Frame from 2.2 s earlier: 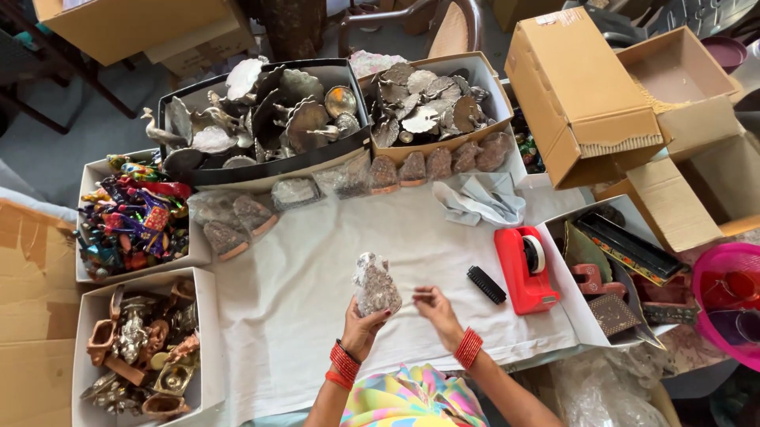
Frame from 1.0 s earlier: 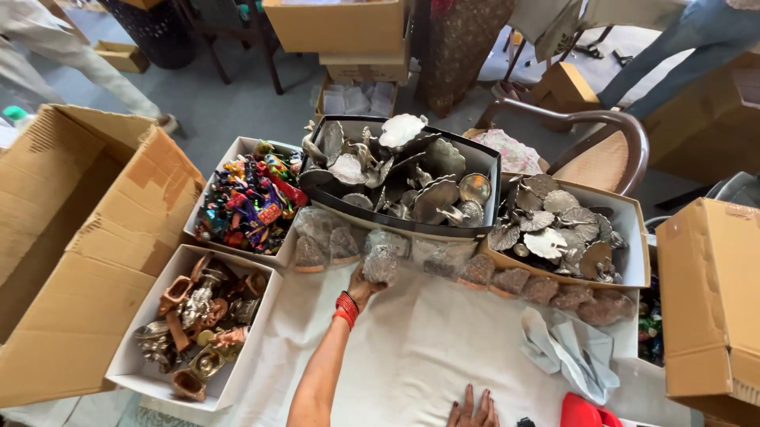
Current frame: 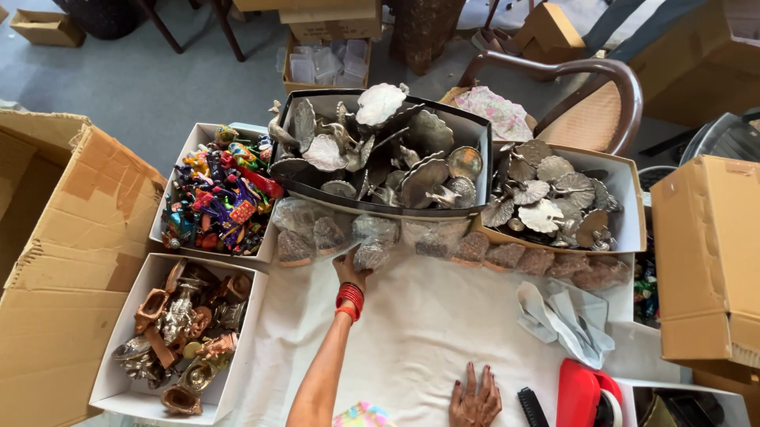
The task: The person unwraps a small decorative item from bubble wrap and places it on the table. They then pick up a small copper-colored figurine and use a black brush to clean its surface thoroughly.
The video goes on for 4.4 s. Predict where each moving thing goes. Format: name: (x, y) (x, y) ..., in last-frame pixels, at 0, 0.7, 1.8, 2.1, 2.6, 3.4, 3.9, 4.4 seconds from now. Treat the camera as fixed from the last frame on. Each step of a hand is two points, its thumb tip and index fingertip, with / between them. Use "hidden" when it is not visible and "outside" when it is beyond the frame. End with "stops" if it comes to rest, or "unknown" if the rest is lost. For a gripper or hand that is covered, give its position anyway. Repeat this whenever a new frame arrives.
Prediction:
light blue cleaning cloth: (565, 320) (565, 320) (565, 320) (565, 320) (438, 397) outside stops
small copper figurine: (151, 308) (151, 308) (151, 308) (151, 308) (151, 308) (151, 308) (159, 293) (168, 300)
left hand: (371, 267)/(360, 244) (366, 264)/(357, 239) (364, 390)/(370, 366) (347, 423)/(356, 398) (345, 409)/(352, 397) (132, 311)/(118, 298) (148, 296)/(148, 293) (140, 306)/(147, 297)
right hand: (458, 380)/(471, 363) (461, 387)/(475, 366) (494, 370)/(521, 354) (566, 353)/(616, 326) (429, 416)/(437, 399) outside outside outside

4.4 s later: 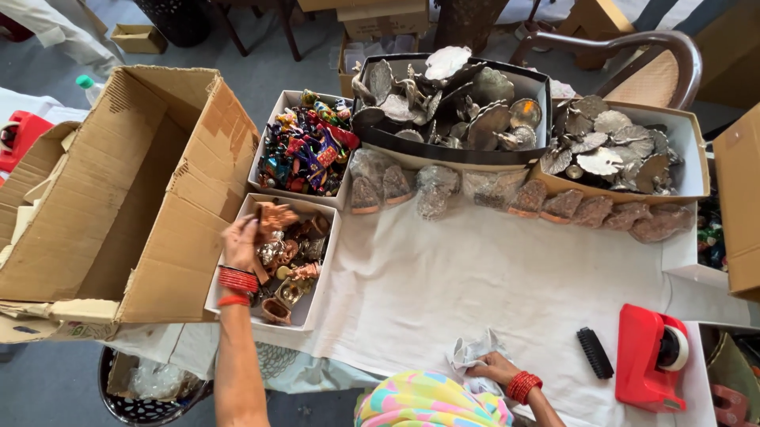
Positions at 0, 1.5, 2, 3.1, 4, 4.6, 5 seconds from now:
light blue cleaning cloth: (473, 357) (492, 306) (490, 313) (487, 322) (498, 332) (511, 366) (483, 362)
small copper figurine: (273, 219) hidden hidden hidden hidden (496, 318) (496, 318)
left hand: (255, 221)/(259, 216) (469, 328)/(475, 325) (461, 325)/(469, 318) (454, 302)/(470, 322) (451, 298)/(469, 321) (452, 312)/(452, 318) (481, 372)/(481, 346)
right hand: (469, 372)/(466, 374) (497, 331)/(491, 298) (475, 343)/(480, 316) (471, 302)/(472, 292) (465, 339)/(475, 312) (526, 362)/(526, 339) (496, 360)/(491, 342)

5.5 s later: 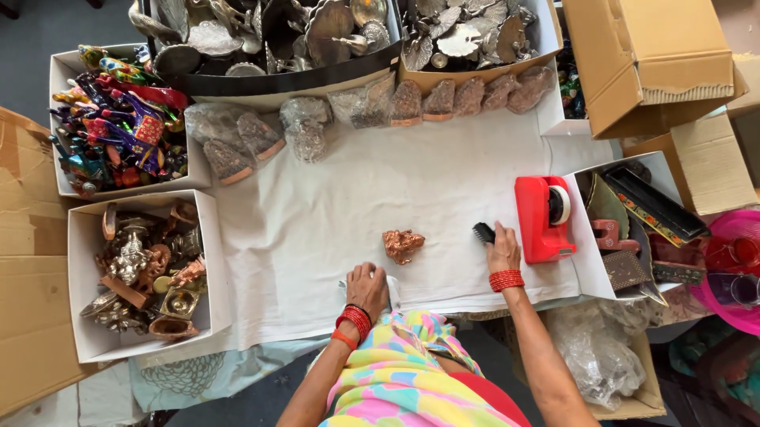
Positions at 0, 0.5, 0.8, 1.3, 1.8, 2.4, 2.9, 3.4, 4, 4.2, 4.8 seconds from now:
black brush: (486, 234) (423, 248) (396, 242) (398, 256) (403, 266) (388, 246) (389, 251) (398, 249) (405, 242) (388, 220) (400, 215)
left hand: (386, 287)/(382, 281) (395, 274)/(386, 255) (393, 273)/(383, 270) (395, 274)/(385, 273) (392, 268)/(390, 257) (390, 265)/(389, 252) (394, 261)/(389, 253) (396, 265)/(391, 251) (392, 261)/(392, 254) stops
right hand: (490, 243)/(497, 220) (425, 261)/(427, 236) (407, 260)/(401, 240) (412, 275)/(410, 251) (411, 283)/(403, 264) (407, 265)/(393, 245) (413, 272)/(399, 253) (411, 270)/(405, 252) (422, 262)/(412, 241) (398, 234)/(392, 215) (407, 230)/(406, 211)

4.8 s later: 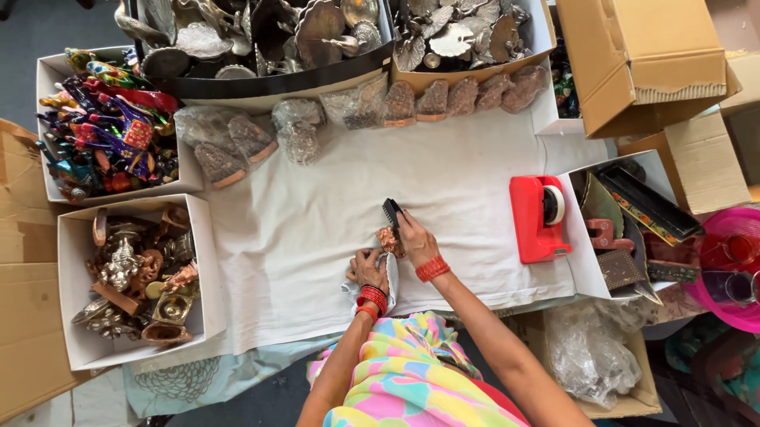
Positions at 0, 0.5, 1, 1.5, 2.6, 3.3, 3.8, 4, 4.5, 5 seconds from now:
black brush: (393, 215) (406, 229) (406, 244) (408, 254) (395, 229) (403, 243) (390, 223) (420, 255) (404, 230) (391, 224)
right hand: (401, 229)/(399, 210) (404, 247)/(407, 227) (406, 263)/(409, 242) (408, 275)/(410, 252) (418, 249)/(401, 225) (421, 264)/(411, 242) (412, 240)/(399, 217) (436, 270)/(427, 249) (423, 250)/(410, 227) (414, 234)/(399, 218)

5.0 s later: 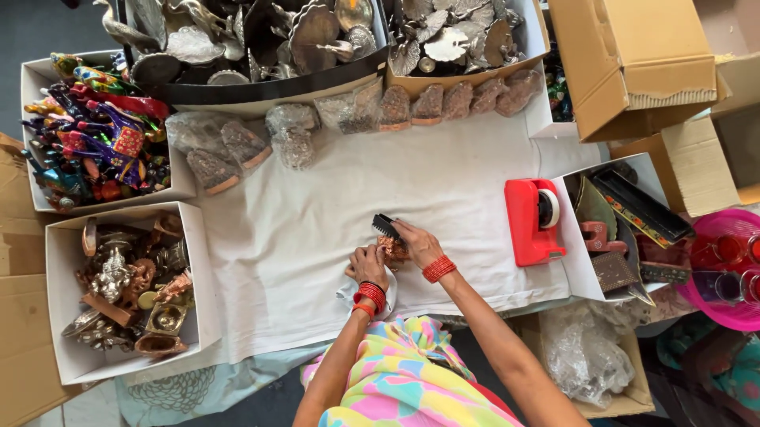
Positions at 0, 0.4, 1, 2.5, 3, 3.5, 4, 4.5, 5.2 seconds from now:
small copper figurine: (392, 249) (396, 255) (399, 268) (385, 251) (393, 259) (379, 248) (388, 260) (389, 254) (394, 253)
black brush: (387, 227) (419, 255) (419, 268) (408, 252) (417, 264) (398, 240) (386, 241) (409, 248) (410, 242)
left hand: (382, 247)/(379, 248) (384, 248)/(382, 250) (388, 251)/(380, 243) (380, 252)/(378, 247) (384, 256)/(385, 249) (376, 253)/(373, 249) (393, 276)/(387, 270) (392, 272)/(376, 252) (401, 267)/(379, 248)
right hand: (410, 237)/(395, 221) (435, 265)/(422, 247) (437, 281)/(425, 261) (431, 266)/(416, 248) (433, 276)/(422, 255) (418, 262)/(405, 239) (400, 253)/(394, 233) (412, 271)/(410, 248) (419, 263)/(417, 242)

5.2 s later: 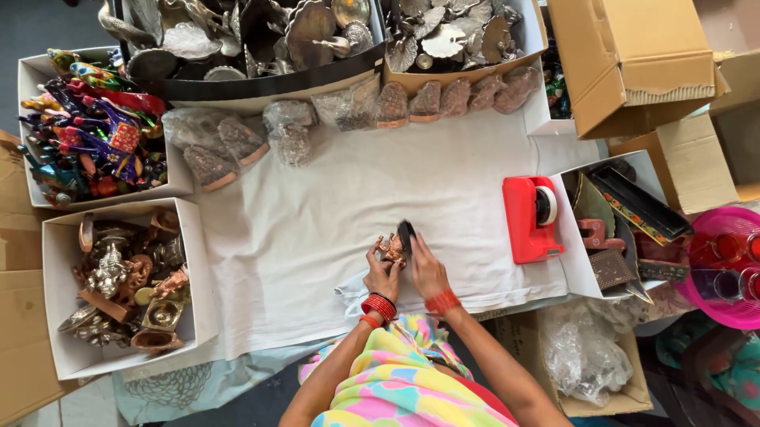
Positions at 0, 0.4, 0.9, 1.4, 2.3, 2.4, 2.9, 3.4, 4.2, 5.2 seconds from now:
small copper figurine: (391, 249) (394, 246) (389, 248) (390, 247) (398, 250) (401, 245) (371, 214) (373, 211) (385, 207) (378, 211)
black brush: (406, 237) (398, 251) (394, 218) (390, 224) (398, 251) (404, 263) (381, 213) (372, 193) (385, 217) (390, 211)
left hand: (398, 262)/(376, 245) (397, 267)/(371, 241) (386, 270)/(372, 240) (386, 274)/(376, 237) (381, 263)/(365, 235) (382, 262)/(365, 233) (357, 223)/(341, 195) (376, 222)/(360, 202) (374, 226)/(362, 202) (375, 216)/(368, 205)
right hand: (416, 258)/(414, 237) (411, 274)/(405, 249) (402, 238)/(398, 216) (404, 244)/(397, 220) (418, 274)/(406, 249) (422, 280)/(410, 257) (400, 234)/(388, 210) (381, 208)/(377, 185) (404, 237)/(392, 214) (395, 222)/(395, 200)

